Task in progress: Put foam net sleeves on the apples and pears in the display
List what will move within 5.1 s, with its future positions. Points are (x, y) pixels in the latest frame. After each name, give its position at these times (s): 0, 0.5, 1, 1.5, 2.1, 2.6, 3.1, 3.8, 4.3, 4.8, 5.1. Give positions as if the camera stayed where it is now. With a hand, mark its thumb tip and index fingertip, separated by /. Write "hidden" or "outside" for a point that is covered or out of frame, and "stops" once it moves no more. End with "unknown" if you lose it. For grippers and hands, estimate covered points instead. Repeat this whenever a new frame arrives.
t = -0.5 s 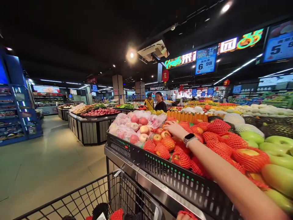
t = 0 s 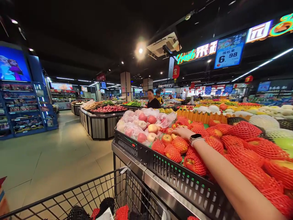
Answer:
red-yellow apple: hidden (181, 126) (213, 195) outside outside outside outside outside outside outside outside
red foam net sleeve: hidden outside (191, 216) outside outside outside outside outside outside outside outside
right hand: (173, 135)/(172, 133) (180, 132)/(182, 121) (217, 210)/(211, 179) outside/(198, 199) outside outside outside unknown

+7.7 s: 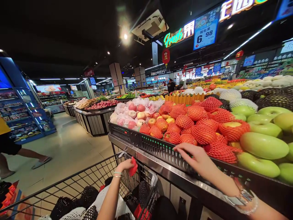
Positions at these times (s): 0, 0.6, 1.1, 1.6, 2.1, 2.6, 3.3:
red apple: hidden hidden hidden (159, 119) (159, 119) (159, 119) (150, 120)
red foam net sleeve: (133, 166) (159, 167) (161, 168) (163, 170) (164, 170) (142, 156) (131, 152)
left hand: (139, 164)/(139, 162) (156, 169)/(157, 161) (149, 162)/(140, 151) (154, 170)/(158, 168) (165, 173)/(164, 169) (143, 159)/(140, 155) (130, 156)/(125, 148)
right hand: (178, 150)/(173, 151) (166, 167)/(163, 168) (169, 165)/(165, 151) (172, 163)/(165, 151) (164, 178)/(168, 151) (157, 142)/(157, 131) (149, 122)/(152, 115)

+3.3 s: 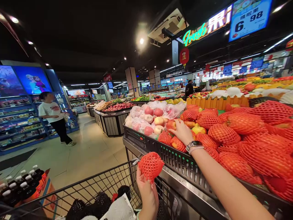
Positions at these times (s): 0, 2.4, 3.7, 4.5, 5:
red apple: (172, 126) (176, 184) (187, 187) (202, 189) (200, 193)
red foam net sleeve: (151, 166) (170, 190) (186, 188) (201, 190) (202, 197)
right hand: (171, 129)/(174, 121) (184, 212)/(185, 210) (208, 192)/(202, 194) (221, 190)/(201, 177) (213, 196)/(202, 168)

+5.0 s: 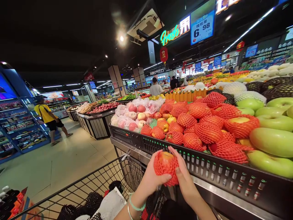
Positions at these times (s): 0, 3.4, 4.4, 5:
red apple: (166, 166) (152, 121) stops
red foam net sleeve: (166, 168) (152, 121) stops
yellow apple: (172, 120) (172, 120) hidden (166, 116)
red foam net sleeve: hidden outside (189, 192) (173, 177)
left hand: (172, 177)/(163, 150) outside (196, 212)/(191, 191) (179, 184)/(169, 166)

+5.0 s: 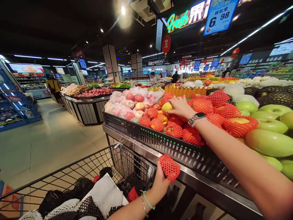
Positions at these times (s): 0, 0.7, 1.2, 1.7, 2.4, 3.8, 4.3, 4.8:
yellow apple: (167, 108) (184, 170) (177, 172) (169, 169) (175, 174) (187, 217) (246, 92) (234, 102)
red foam net sleeve: (169, 167) (170, 178) (170, 174) (163, 170) (172, 174) (184, 210) (245, 92) (233, 102)
left hand: (175, 174)/(164, 156) (183, 192)/(168, 161) (182, 185)/(168, 160) (166, 170)/(160, 159) (182, 186)/(165, 164) unknown
right hand: (166, 110)/(168, 104) (181, 178)/(180, 159) (176, 175)/(173, 162) (173, 182)/(176, 176) (189, 183)/(187, 169) (187, 200)/(175, 183) (228, 100)/(256, 79) (226, 106)/(242, 98)

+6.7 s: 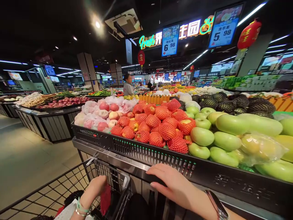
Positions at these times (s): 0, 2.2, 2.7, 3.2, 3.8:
orange-red apple: hidden (134, 119) (131, 105) (153, 160) (150, 179)
red foam net sleeve: (105, 199) hidden hidden (146, 186) (140, 186)
right hand: (151, 183)/(145, 174) (131, 119)/(133, 117) (130, 104)/(134, 102) (153, 172)/(154, 153) (151, 192)/(149, 166)

